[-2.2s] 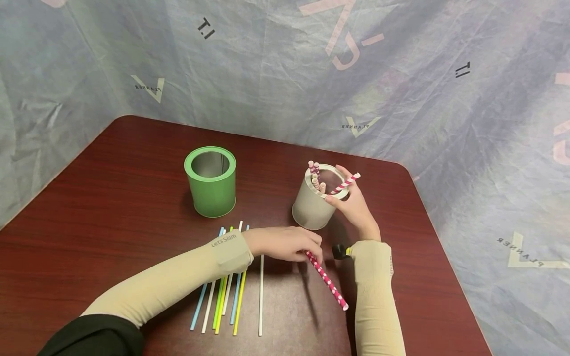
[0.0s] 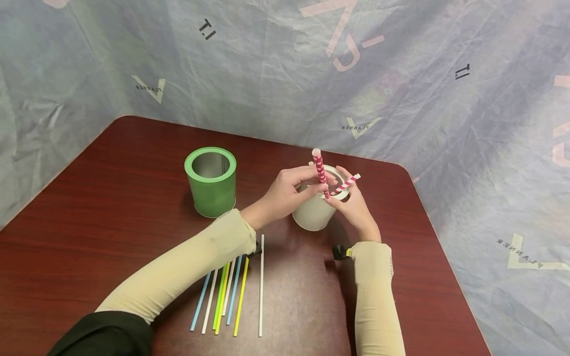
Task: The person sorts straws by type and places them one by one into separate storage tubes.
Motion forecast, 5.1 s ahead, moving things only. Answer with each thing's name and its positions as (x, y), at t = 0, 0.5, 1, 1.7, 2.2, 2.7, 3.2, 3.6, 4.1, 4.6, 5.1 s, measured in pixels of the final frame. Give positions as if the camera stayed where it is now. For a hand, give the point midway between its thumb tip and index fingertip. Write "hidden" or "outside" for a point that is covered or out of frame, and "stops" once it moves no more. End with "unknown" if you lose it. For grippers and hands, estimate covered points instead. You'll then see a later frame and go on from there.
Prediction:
left hand: (331, 186) (332, 179) (330, 175) (329, 173) (333, 167) (326, 176) (288, 181) (252, 164) (208, 144) (206, 151) (206, 155)

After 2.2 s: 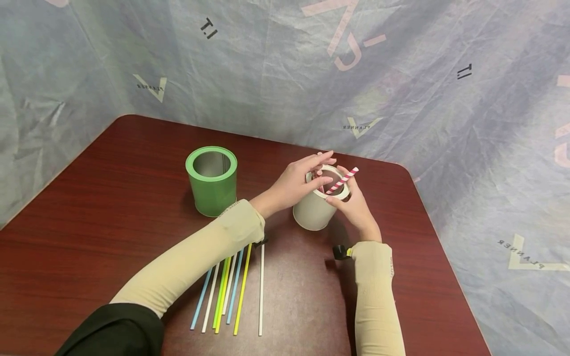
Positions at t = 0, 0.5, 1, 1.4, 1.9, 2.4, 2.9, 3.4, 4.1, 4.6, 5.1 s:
left hand: (334, 167) (327, 175) (289, 181) (253, 163) (209, 143) (207, 151) (207, 154) (207, 160) stops
right hand: (334, 182) (334, 182) (334, 182) (334, 182) (334, 183) (333, 183) (334, 183) (334, 183) (335, 184) (342, 190) (330, 225)

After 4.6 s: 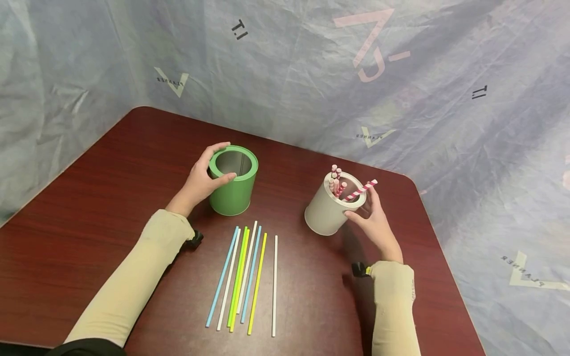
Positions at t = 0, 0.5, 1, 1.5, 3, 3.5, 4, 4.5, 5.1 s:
white plastic straw: (275, 285) (275, 285) (275, 285) (275, 285) (277, 262) (285, 234) (284, 204) (289, 178) (272, 156)
right hand: (359, 197) (345, 230) (304, 264) (284, 278) (275, 261) (281, 233) (278, 209) (281, 178) (264, 153)

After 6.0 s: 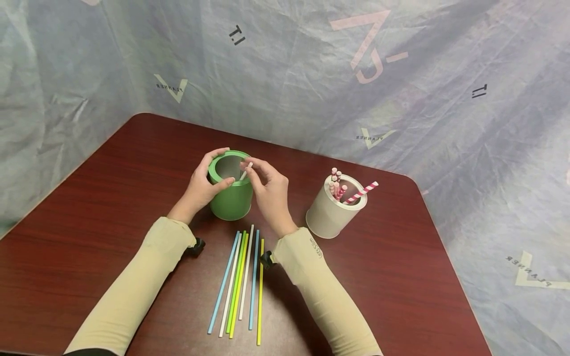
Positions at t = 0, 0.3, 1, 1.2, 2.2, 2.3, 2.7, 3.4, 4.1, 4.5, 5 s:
yellow plastic straw: (261, 291) (261, 291) (261, 291) (261, 291) (261, 291) (261, 291) (265, 289) (267, 274) (272, 252) (274, 241) (278, 206)
right hand: (245, 163) (253, 164) (272, 190) (269, 201) (262, 263) (262, 269) (263, 282) (271, 266) (271, 251) (273, 242) (274, 205)

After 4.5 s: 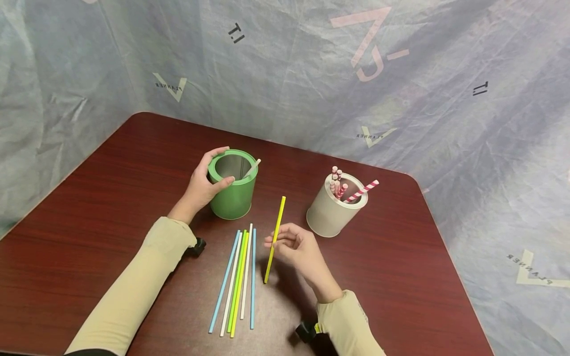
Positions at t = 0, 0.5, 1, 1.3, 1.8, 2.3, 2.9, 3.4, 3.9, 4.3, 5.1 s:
yellow plastic straw: (274, 240) (279, 205) (285, 170) (270, 168) (253, 154) (249, 167) (217, 168) stops
light blue plastic straw: (254, 278) (254, 278) (254, 278) (254, 278) (254, 278) (254, 278) (254, 278) (254, 278) (253, 278) (260, 273) (265, 253)
right hand: (273, 242) (275, 204) (281, 168) (264, 165) (248, 158) (248, 161) (263, 185) (256, 232) (256, 258) (260, 258) (261, 238)

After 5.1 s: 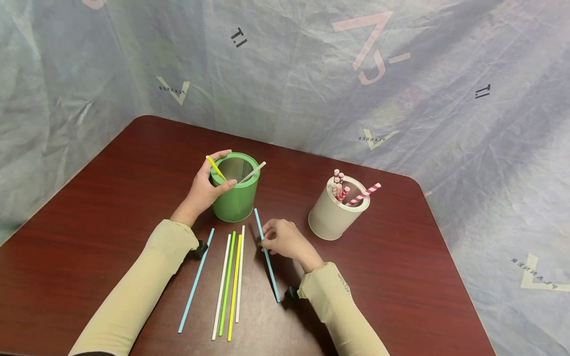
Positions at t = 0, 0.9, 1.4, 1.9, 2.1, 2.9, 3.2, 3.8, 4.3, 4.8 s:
light blue plastic straw: (267, 255) (265, 243) (264, 224) (278, 170) (279, 158) (257, 163) (253, 164) (247, 174) stops
right hand: (263, 241) (260, 230) (260, 211) (275, 162) (278, 151) (252, 160) (247, 165) (250, 169) (266, 183) (253, 215)

